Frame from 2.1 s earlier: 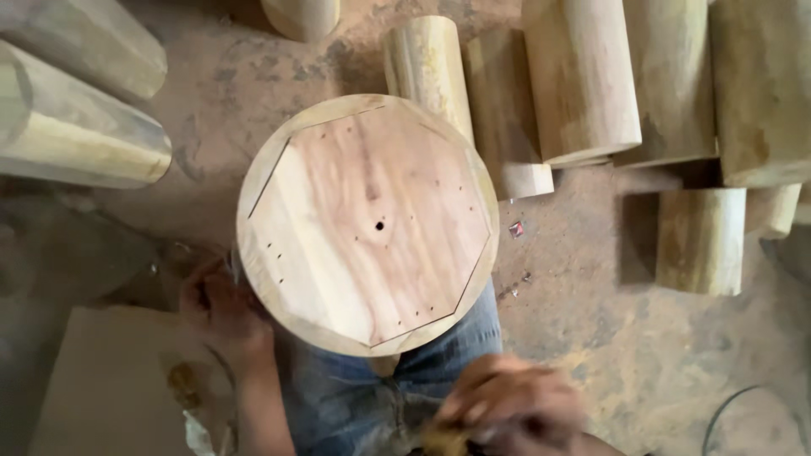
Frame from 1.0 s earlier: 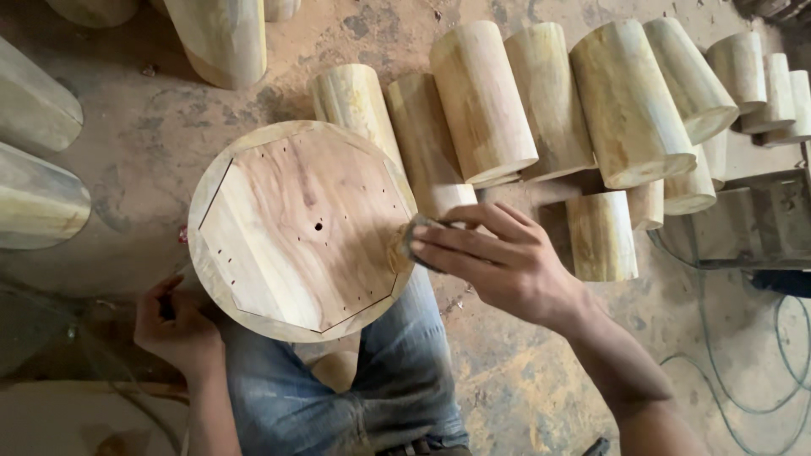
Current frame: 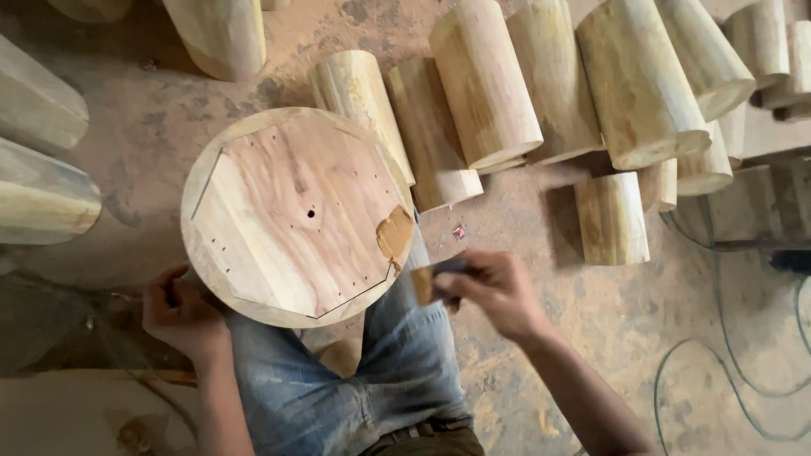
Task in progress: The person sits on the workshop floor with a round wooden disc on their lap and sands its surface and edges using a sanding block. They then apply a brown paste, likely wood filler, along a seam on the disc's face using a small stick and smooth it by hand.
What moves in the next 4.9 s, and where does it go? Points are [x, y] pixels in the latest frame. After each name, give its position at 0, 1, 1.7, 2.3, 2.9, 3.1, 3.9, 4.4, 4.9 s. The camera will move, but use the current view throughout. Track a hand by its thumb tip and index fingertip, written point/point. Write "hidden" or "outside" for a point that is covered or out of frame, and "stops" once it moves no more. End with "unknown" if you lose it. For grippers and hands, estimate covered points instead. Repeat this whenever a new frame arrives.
round wooden piece with octagonal inset: [298, 217] [313, 209] [316, 211] [316, 212] [312, 214] [311, 213] [311, 211] [317, 208] [317, 207]
small dark putty scraper: [438, 279] [405, 292] [428, 258] [482, 263] [439, 357] [430, 323] [436, 327] [418, 276] [403, 374]
left hand: [177, 282]/[184, 270] [298, 106]/[270, 45] [244, 108]/[240, 74] [259, 122]/[279, 107] [256, 124]/[280, 112] [244, 123]/[279, 107] [281, 116]/[265, 133] [282, 119]/[258, 136] [237, 104]/[246, 118]
right hand: [439, 277]/[436, 280] [429, 291]/[405, 290] [444, 269]/[435, 254] [487, 273]/[485, 255] [450, 354]/[451, 349] [461, 336]/[453, 329] [454, 338]/[449, 321] [432, 267]/[426, 263] [409, 373]/[398, 357]

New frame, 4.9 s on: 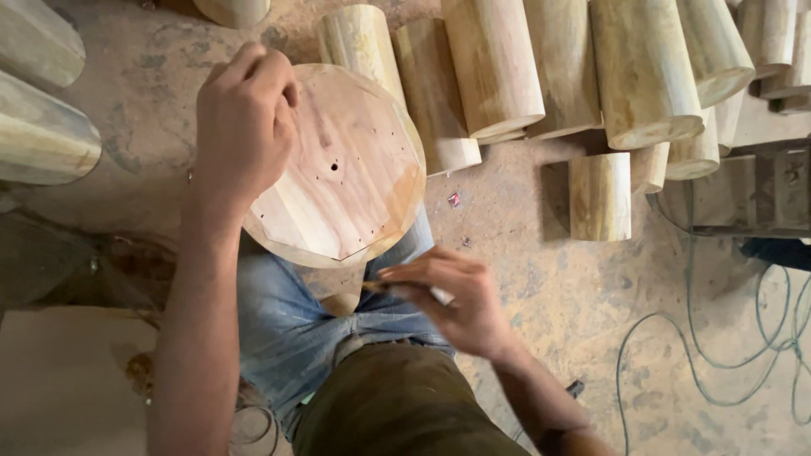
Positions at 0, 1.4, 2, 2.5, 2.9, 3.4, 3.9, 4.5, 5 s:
small dark putty scraper: [384, 286] [372, 243] [468, 230] [376, 279] [382, 291] [369, 267] [348, 271] [356, 256] [329, 280]
left hand: [278, 87]/[284, 98] [311, 100]/[301, 106] [318, 99]/[307, 105] [319, 100]/[305, 107] [318, 96]/[303, 107] [312, 92]/[296, 102] [305, 95]/[295, 102] stops
right hand: [388, 287]/[381, 274] [409, 237]/[376, 253] [499, 228]/[478, 224] [395, 279]/[378, 274] [400, 306]/[382, 303] [388, 273]/[389, 274] [375, 286]/[357, 286] [378, 252]/[361, 249] [349, 258]/[330, 270]

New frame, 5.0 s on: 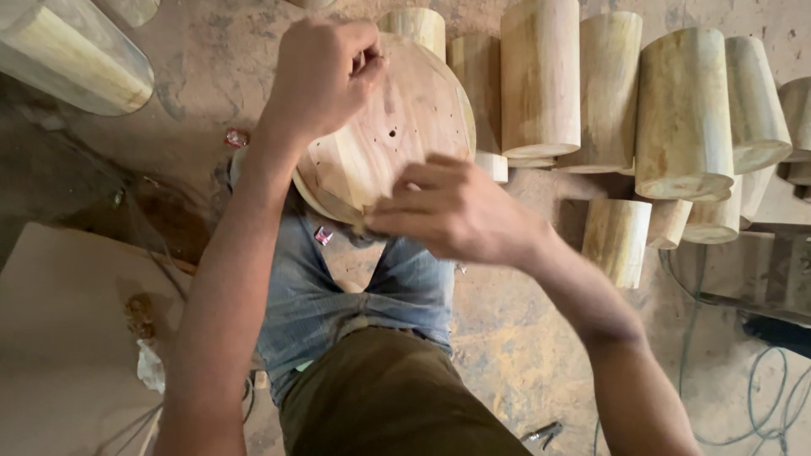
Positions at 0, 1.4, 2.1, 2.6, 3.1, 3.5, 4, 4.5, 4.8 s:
small dark putty scraper: [369, 227] [380, 238] [444, 230] [449, 222] [443, 263] [487, 212] [503, 166] [498, 182] [481, 162]
left hand: [382, 57]/[371, 63] [383, 59]/[373, 63] [377, 56]/[377, 60] [399, 83]/[404, 26] [390, 87]/[401, 35] [314, 110]/[309, 78] [283, 123]/[291, 88] [269, 126]/[272, 94] [277, 115]/[282, 81]
right hand: [390, 212]/[372, 218] [400, 226]/[385, 231] [467, 229]/[443, 228] [454, 230]/[444, 224] [453, 273]/[448, 269] [496, 219]/[481, 219] [514, 175]/[516, 164] [501, 183]/[503, 178] [493, 162]/[499, 160]

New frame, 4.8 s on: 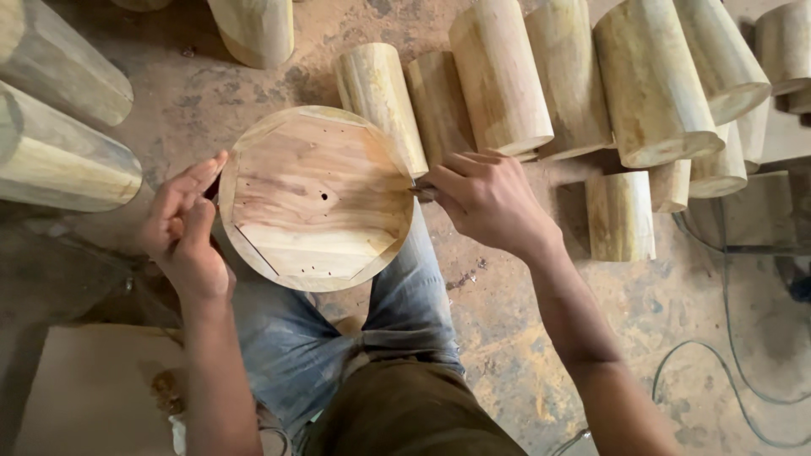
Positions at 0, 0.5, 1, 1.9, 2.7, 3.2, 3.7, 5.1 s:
small dark putty scraper: [423, 191] [383, 208] [322, 270] [310, 269] [361, 278] [341, 288] [385, 263] [419, 64]
left hand: [209, 198]/[206, 165] [219, 241]/[223, 234] [231, 218]/[239, 230] [220, 221]/[225, 210] [222, 222]/[225, 209] [225, 220]/[228, 212] [228, 221]/[229, 212] [247, 237]/[257, 201]
right hand: [435, 188]/[440, 186] [400, 212]/[396, 199] [336, 272]/[324, 262] [339, 263]/[308, 276] [372, 274]/[360, 272] [357, 280]/[340, 284] [429, 249]/[383, 270] [436, 63]/[423, 73]

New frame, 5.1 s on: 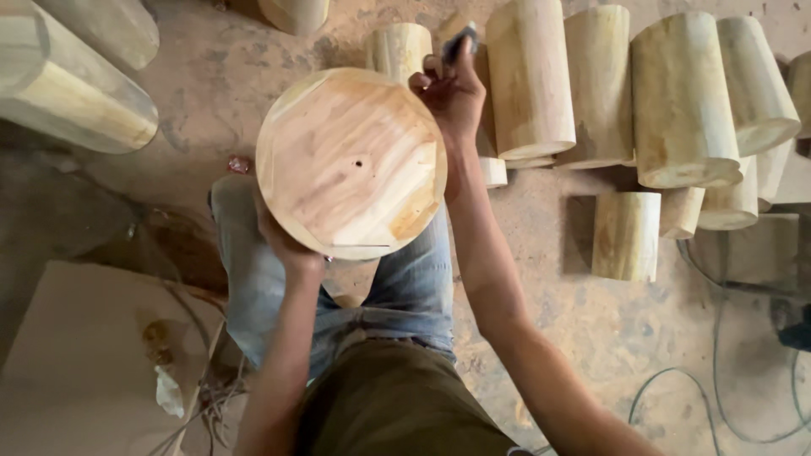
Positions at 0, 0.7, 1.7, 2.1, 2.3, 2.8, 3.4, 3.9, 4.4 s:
small dark putty scraper: [456, 41] [423, 243] [345, 251] [335, 266] [328, 259] [403, 239] [438, 242] [399, 242] [404, 239]
left hand: [257, 190]/[271, 157] [276, 183]/[272, 185] [265, 184]/[258, 180] [264, 185]/[258, 182] [261, 184]/[257, 180] [261, 183]/[258, 181] [204, 138]/[229, 113] [286, 108]/[289, 76] [284, 107]/[284, 77]
right hand: [474, 42]/[459, 51] [440, 247]/[438, 237] [359, 255]/[343, 248] [367, 255]/[341, 262] [346, 237]/[328, 253] [434, 232]/[400, 242] [448, 248]/[442, 239] [423, 253]/[399, 232] [410, 239]/[409, 235]

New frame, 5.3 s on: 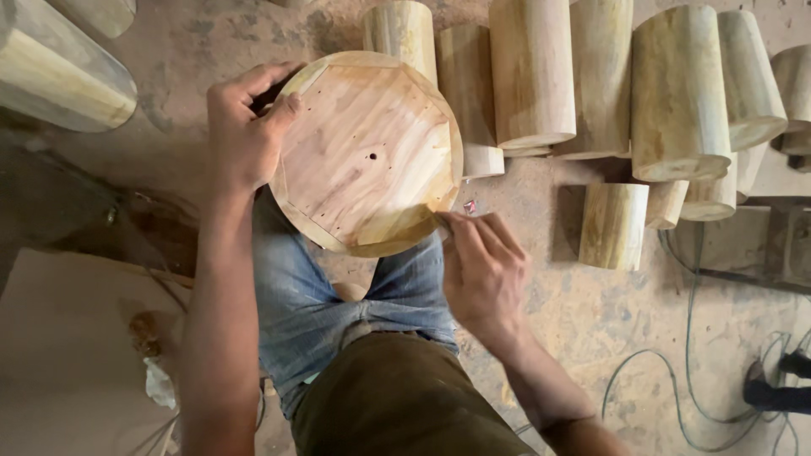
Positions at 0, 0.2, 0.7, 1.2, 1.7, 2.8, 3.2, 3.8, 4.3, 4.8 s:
small dark putty scraper: [440, 222] [420, 242] [447, 243] [436, 253] [416, 289] [390, 248] [310, 226] [323, 222] [372, 278] [366, 278]
right hand: [446, 226]/[446, 217] [424, 244]/[426, 240] [450, 251]/[447, 244] [441, 259]/[438, 263] [436, 299]/[441, 287] [399, 246]/[403, 234] [312, 228]/[310, 213] [351, 229]/[324, 214] [385, 283]/[377, 275] [379, 284]/[365, 281]

